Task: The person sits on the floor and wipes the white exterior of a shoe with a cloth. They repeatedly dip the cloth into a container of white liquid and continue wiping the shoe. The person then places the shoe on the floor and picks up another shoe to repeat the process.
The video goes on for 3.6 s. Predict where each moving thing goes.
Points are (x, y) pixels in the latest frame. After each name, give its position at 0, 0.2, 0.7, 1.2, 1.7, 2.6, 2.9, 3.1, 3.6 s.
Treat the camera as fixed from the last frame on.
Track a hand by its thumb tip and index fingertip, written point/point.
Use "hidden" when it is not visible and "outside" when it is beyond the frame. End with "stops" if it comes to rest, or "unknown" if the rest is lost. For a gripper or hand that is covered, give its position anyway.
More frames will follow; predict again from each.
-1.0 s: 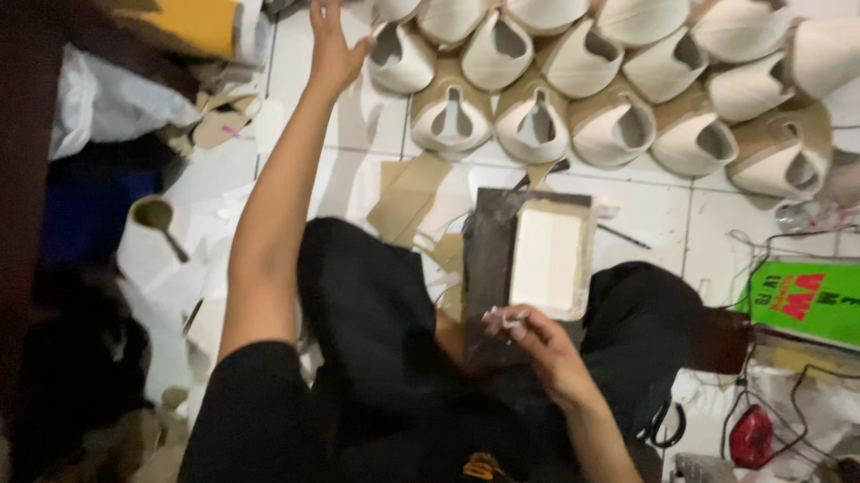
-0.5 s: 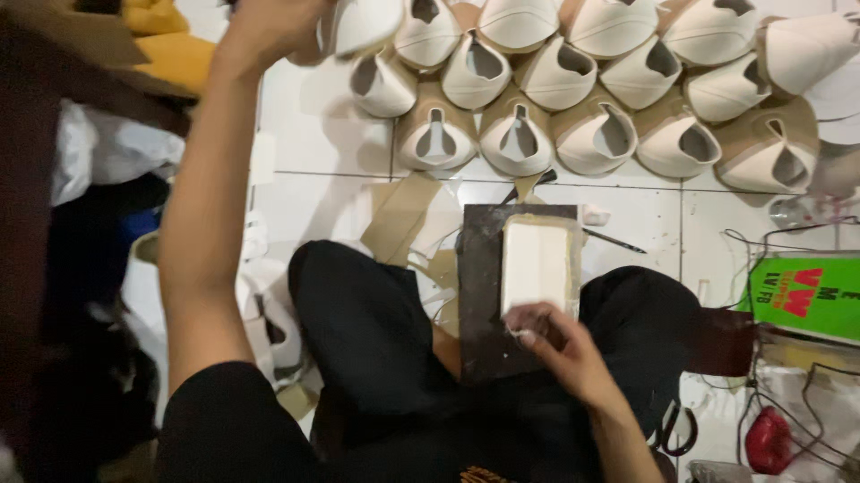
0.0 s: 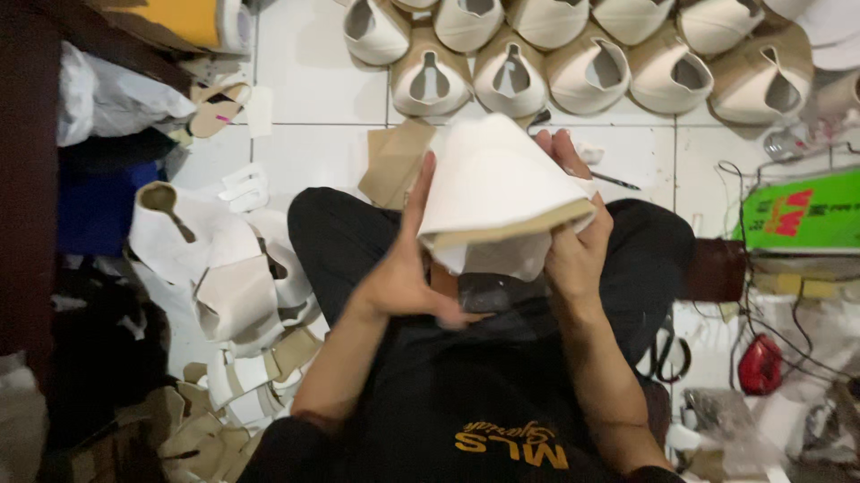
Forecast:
white shoe upper with tan lining: (503, 195) (475, 211) (470, 261) (482, 276) (523, 265) (209, 236) (231, 236) stops
left hand: (464, 340)/(428, 167) (471, 243)/(429, 175) (418, 199)/(438, 193) (441, 250)/(456, 254) (419, 249)/(480, 257) (153, 235)/(172, 226) (176, 260)/(185, 257) (149, 266)/(123, 257) (432, 115)/(439, 63)
right hand: (544, 207)/(563, 148) (518, 260)/(531, 210) (558, 239)/(525, 223) (617, 274)/(551, 254) (587, 244)/(561, 220) (421, 321)/(392, 284) (463, 296)/(437, 284) (495, 284)/(469, 276) (533, 276)/(514, 269)

